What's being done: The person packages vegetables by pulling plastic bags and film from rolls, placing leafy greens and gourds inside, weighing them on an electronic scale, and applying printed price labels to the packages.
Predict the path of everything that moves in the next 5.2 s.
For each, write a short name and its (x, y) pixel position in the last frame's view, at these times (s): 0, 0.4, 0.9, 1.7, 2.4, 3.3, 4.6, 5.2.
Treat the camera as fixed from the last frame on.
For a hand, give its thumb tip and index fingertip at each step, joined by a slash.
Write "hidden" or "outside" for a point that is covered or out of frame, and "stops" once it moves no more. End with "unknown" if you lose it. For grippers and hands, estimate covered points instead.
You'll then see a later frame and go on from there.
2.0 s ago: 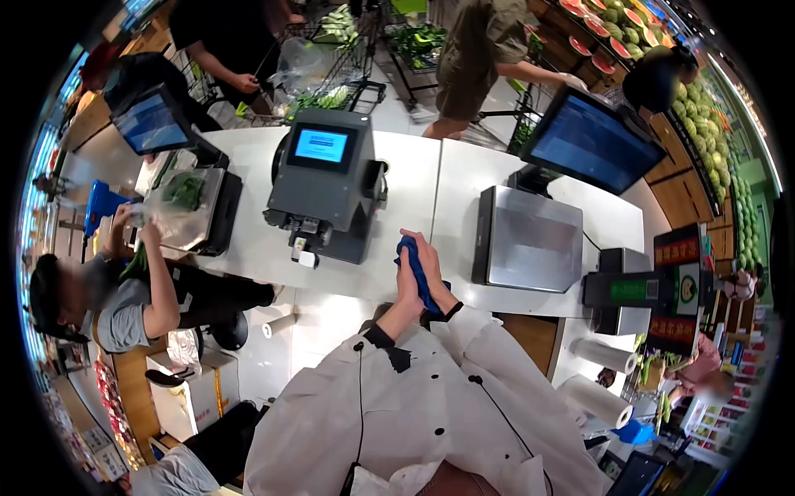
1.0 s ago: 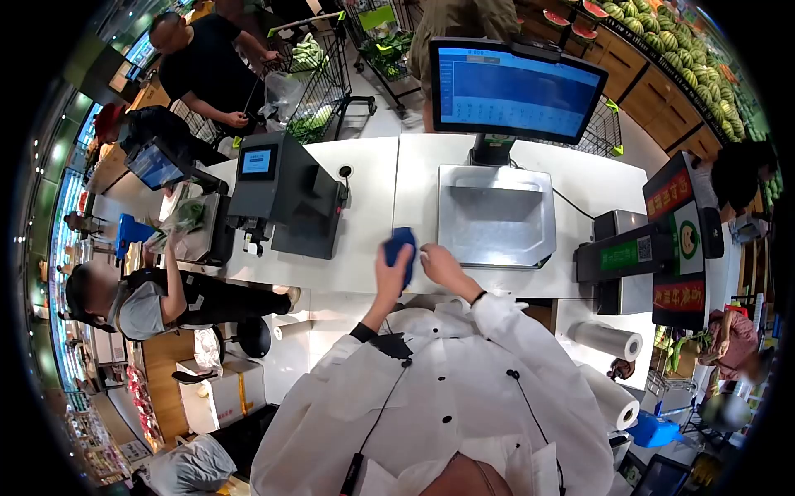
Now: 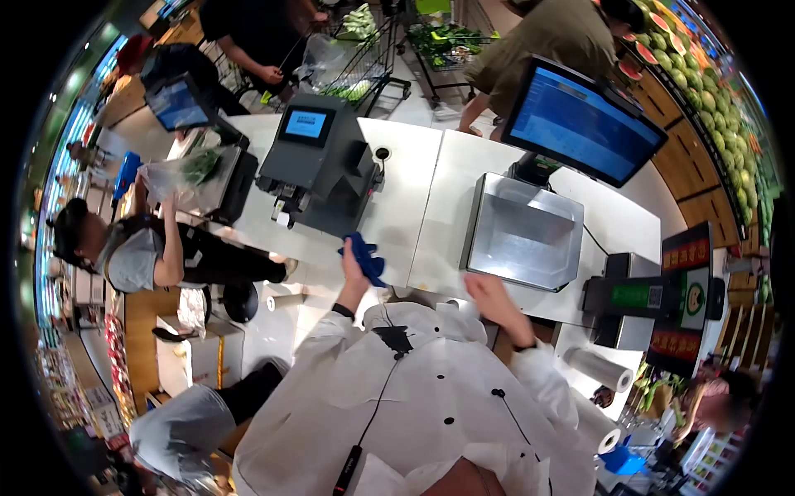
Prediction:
blue cloth: (365, 258) (308, 251) (319, 249) stops
left hand: (348, 238)/(359, 238) (298, 240)/(294, 242) (362, 327)/(354, 329) (358, 316)/(353, 319) (369, 311)/(363, 312) (379, 324)/(372, 324) (406, 285)/(409, 287) (361, 295)/(365, 299)
right hand: (466, 284)/(465, 292) (523, 326)/(514, 332) (481, 339)/(473, 342) (478, 400)/(483, 401) unknown

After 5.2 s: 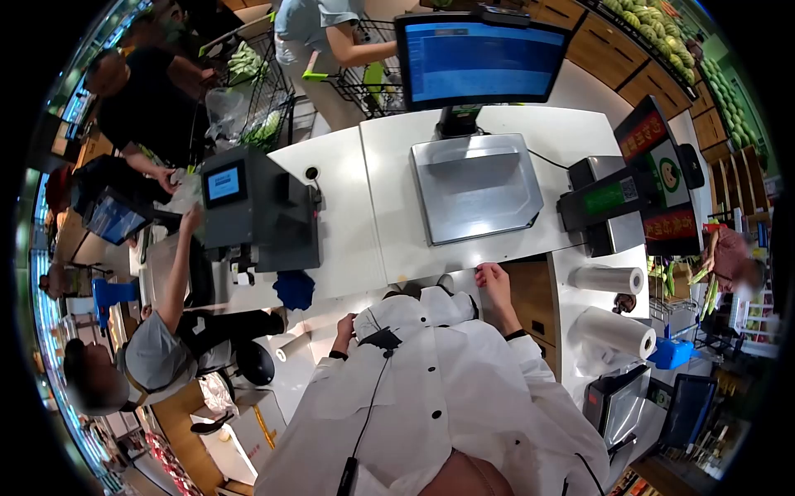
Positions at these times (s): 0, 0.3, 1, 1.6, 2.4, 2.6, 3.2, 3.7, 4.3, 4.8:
small roll of plastic bags: (607, 279) (607, 279) (607, 279) (607, 279) (612, 277) (604, 277) (416, 231) (350, 271) (349, 270) (334, 277)
left hand: (352, 312)/(358, 315) (351, 288)/(355, 289) (370, 273)/(375, 272) (386, 272)/(390, 273) (440, 257)/(440, 265) (471, 259)/(470, 259) (426, 245)/(425, 219) (310, 259)/(350, 234) (315, 257)/(353, 242) (314, 275)/(343, 262)
right hand: (485, 265)/(478, 268) (473, 269)/(467, 272) (496, 274)/(490, 277) (546, 302)/(553, 302) (606, 268)/(620, 273) (602, 271)/(612, 272) (451, 219)/(442, 206) (369, 251)/(375, 256) (366, 249)/(369, 252) (442, 224)/(442, 233)

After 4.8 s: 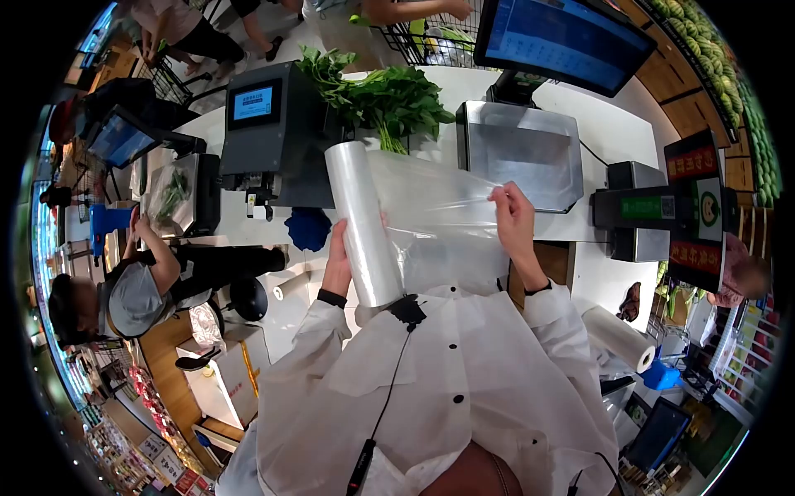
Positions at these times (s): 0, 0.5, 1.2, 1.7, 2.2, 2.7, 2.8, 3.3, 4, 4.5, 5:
small roll of plastic bags: (363, 223) (355, 231) (347, 236) (356, 244) (361, 239) (417, 221) (478, 221) (620, 274) (621, 267) stops
small clear plastic bag: (441, 217) (445, 221) (454, 223) (469, 243) (475, 237) (569, 259) (576, 290) (567, 352) (578, 295) (491, 206) (511, 241)
left hand: (341, 218)/(373, 208) (336, 225)/(366, 214) (330, 226)/(355, 221) (342, 234)/(361, 230) (349, 229)/(371, 228) (421, 233)/(424, 200) (482, 241)/(488, 202) (621, 289)/(633, 262) (609, 269)/(612, 254) (412, 175)/(390, 170) (403, 136)/(378, 129)
right hand: (497, 190)/(493, 200) (521, 208)/(515, 217) (552, 208)/(547, 217) (552, 211)/(544, 221) (567, 222)/(562, 225) (618, 307)/(610, 314) (602, 334)/(597, 338) (560, 363)/(556, 364) (586, 288)/(581, 292) (499, 203)/(497, 212) (546, 254)/(537, 263)

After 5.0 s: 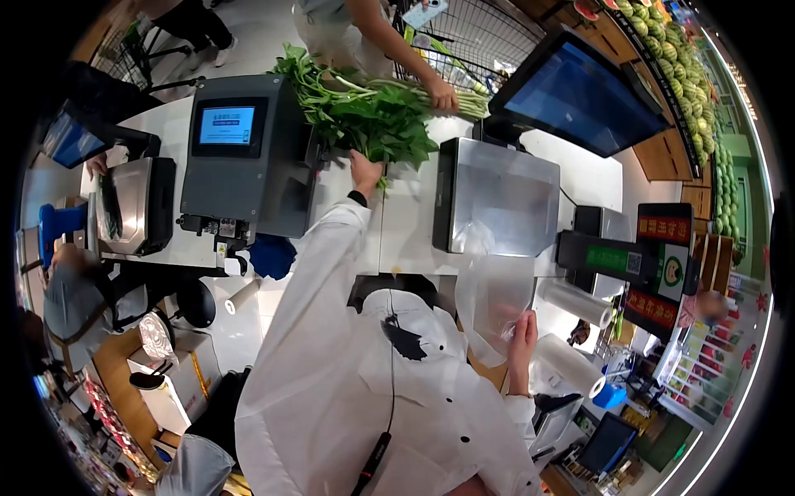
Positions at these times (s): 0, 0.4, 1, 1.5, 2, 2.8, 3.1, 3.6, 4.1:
large roll of plastic bags: (569, 365) (569, 365) (569, 365) (569, 365) (569, 365) (569, 365) (569, 365) (580, 380) (616, 363)
small clear plastic bag: (492, 298) (503, 310) (534, 316) (540, 324) (548, 341) (582, 326) (591, 338) stops
bunch of broad leafy greens: (383, 130) (378, 187) (414, 228) (404, 219) (372, 227) (423, 243) stops
left hand: (380, 160)/(354, 148) (369, 232)/(381, 228) (393, 247)/(422, 249) (352, 264)/(352, 259) (344, 241)/(330, 229) (356, 292)/(338, 289) (478, 293)/(474, 280) (563, 383)/(583, 363) (615, 365)/(603, 364)
right hand: (525, 314)/(515, 320) (544, 313)/(536, 315) (562, 299)/(552, 299) (557, 305)/(549, 304) (560, 359)/(556, 356) (568, 304)/(573, 305) (551, 357)/(556, 370) (588, 374)/(588, 387) (546, 382)/(543, 367)

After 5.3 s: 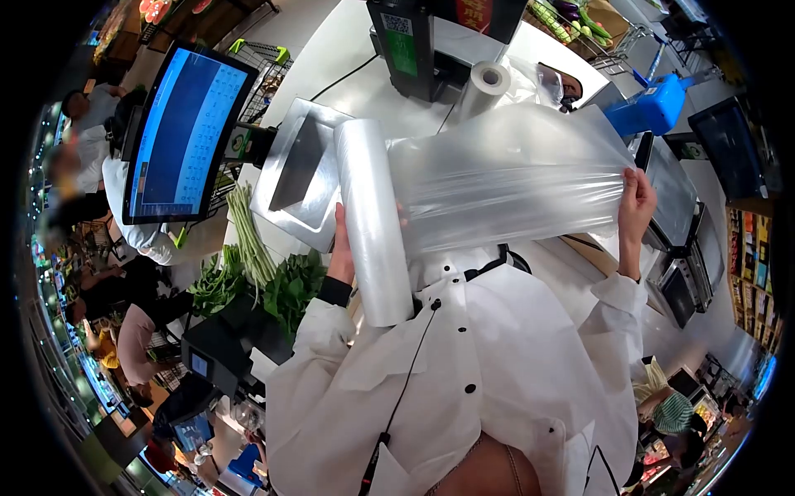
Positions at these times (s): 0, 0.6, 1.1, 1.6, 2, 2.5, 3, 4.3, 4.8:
large roll of plastic bags: (373, 221) (357, 215) (575, 154) (603, 162) (605, 153) (592, 152) stops
large clear plastic bag: (509, 180) (609, 185) (615, 284) (546, 327) (523, 256) (419, 232) (353, 293) (356, 276) (353, 260)
left hand: (330, 203)/(387, 193) (332, 209)/(381, 194) (583, 179)/(578, 131) (598, 177)/(595, 134) (584, 169)/(578, 126) (399, 240)/(410, 241) (350, 302)/(356, 298) (338, 291)/(342, 285) (356, 275)/(357, 274)
right hand: (630, 171)/(621, 171) (690, 243)/(686, 241) (634, 343)/(628, 347) (546, 320)/(543, 326) (525, 239)/(524, 247) (406, 243)/(412, 245) (361, 301)/(363, 300) (370, 249)/(369, 250) (362, 274)/(368, 268)

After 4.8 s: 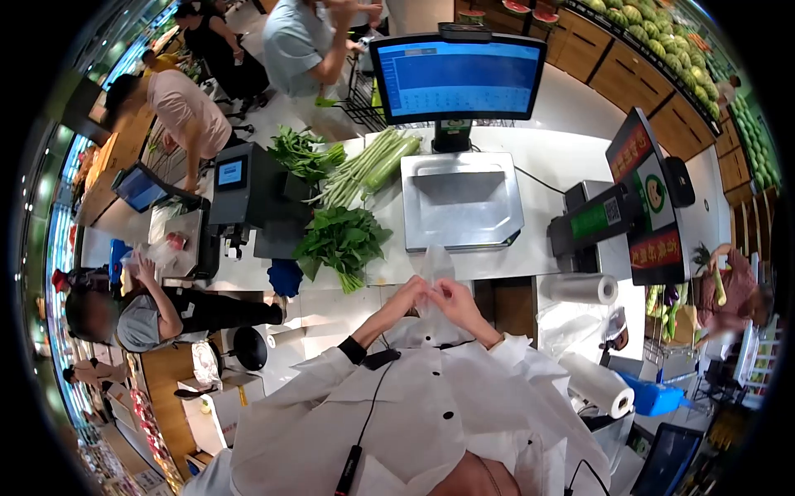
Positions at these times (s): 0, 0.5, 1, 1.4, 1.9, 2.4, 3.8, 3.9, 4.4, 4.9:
large clear plastic bag: (434, 279) (477, 261) (448, 330) (407, 330) (378, 307) (347, 325) (358, 267) (343, 248) (345, 300) (350, 287)
bunch of broad leafy greens: (340, 242) (340, 242) (340, 242) (340, 242) (340, 242) (337, 240) (392, 204) (393, 191) (377, 244) (382, 221)
left hand: (423, 288)/(423, 288) (422, 237)/(422, 236) (415, 302)/(419, 294) (377, 340)/(369, 344) (362, 324)/(355, 338) (331, 340)/(328, 354) (366, 275)/(362, 244) (362, 282)/(356, 247) (318, 251)/(328, 241) (326, 236)/(335, 228)
right hand: (429, 293)/(434, 294) (549, 267)/(551, 263) (534, 345)/(530, 345) (442, 373)/(446, 374) (398, 309)/(409, 309) (333, 278)/(348, 259) (385, 249)/(383, 238) (380, 239)/(377, 232) (368, 261)/(366, 249) (378, 232)/(376, 219)

